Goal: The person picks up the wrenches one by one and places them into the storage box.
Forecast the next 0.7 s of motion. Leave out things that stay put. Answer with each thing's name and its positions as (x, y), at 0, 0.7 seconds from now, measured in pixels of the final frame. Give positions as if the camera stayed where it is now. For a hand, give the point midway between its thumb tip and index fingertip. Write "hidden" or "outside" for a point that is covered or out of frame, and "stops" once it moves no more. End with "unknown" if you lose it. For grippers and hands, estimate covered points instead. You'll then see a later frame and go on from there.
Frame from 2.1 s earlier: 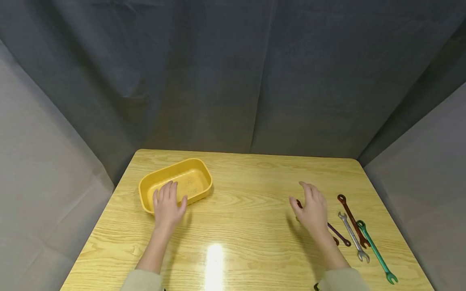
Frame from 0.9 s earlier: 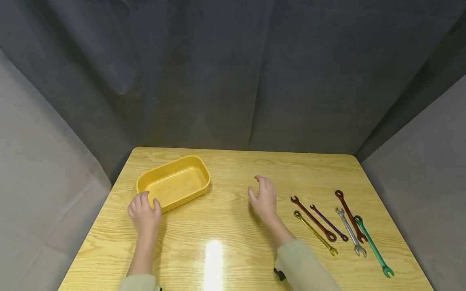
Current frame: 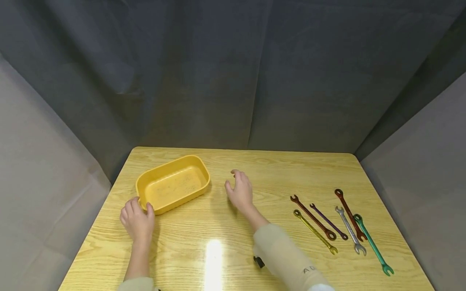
right hand: (236, 176) (222, 176)

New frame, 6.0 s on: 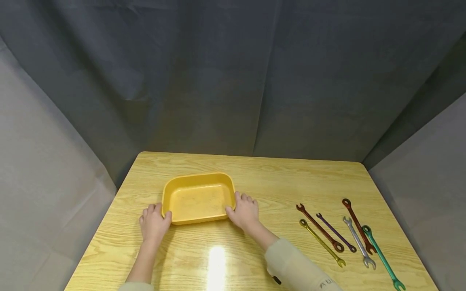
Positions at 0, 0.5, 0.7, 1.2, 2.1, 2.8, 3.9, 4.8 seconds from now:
yellow plastic storage box: (199, 199) (203, 201) (206, 201) (211, 203) (221, 206) (230, 210) (241, 215) (244, 216)
left hand: (174, 206) (179, 206) (181, 206) (186, 207) (195, 209) (204, 212) (214, 217) (215, 216)
right hand: (238, 198) (243, 201) (245, 203) (251, 205) (261, 211) (271, 216) (282, 222) (284, 225)

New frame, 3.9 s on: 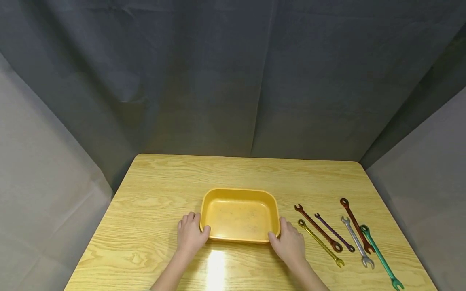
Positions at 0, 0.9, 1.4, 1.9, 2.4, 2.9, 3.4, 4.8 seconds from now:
gold combination wrench: (320, 243) (320, 243) (320, 243) (320, 243) (320, 243) (320, 243) (316, 234) (312, 237)
right hand: (280, 223) (283, 225) (283, 226) (287, 223) (310, 227) (315, 233) (319, 232) (316, 237)

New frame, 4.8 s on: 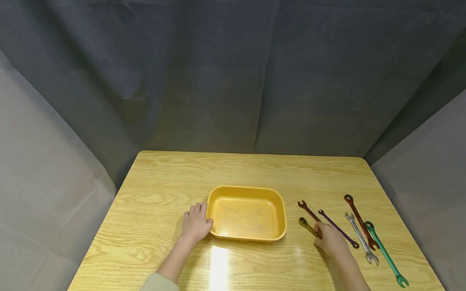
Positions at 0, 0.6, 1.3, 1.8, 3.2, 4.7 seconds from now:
gold combination wrench: (318, 236) (311, 224) (298, 217) (284, 216) (258, 216) (247, 220)
right hand: (319, 234) (312, 221) (300, 214) (285, 215) (260, 216) (251, 221)

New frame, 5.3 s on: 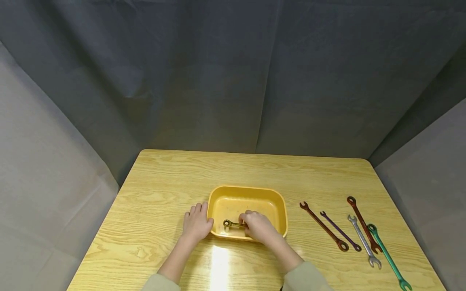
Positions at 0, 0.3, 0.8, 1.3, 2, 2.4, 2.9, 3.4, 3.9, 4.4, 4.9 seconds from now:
right hand: (251, 224) (251, 225) (251, 228) (251, 229) (252, 229) (252, 229) (251, 227) (248, 215) (257, 205) (271, 199) (285, 197)

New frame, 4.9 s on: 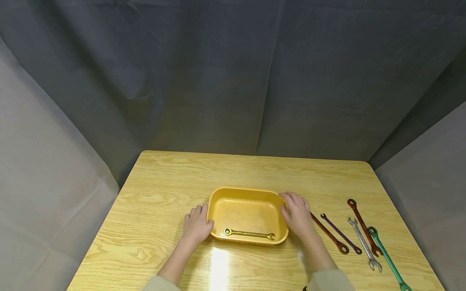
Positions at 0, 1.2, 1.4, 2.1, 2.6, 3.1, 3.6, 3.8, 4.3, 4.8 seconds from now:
dark red combination wrench: (324, 229) (324, 229) (324, 229) (324, 229) (324, 229) (321, 224) (318, 221) stops
right hand: (285, 199) (308, 205) (311, 207) (316, 212) (317, 214) unknown

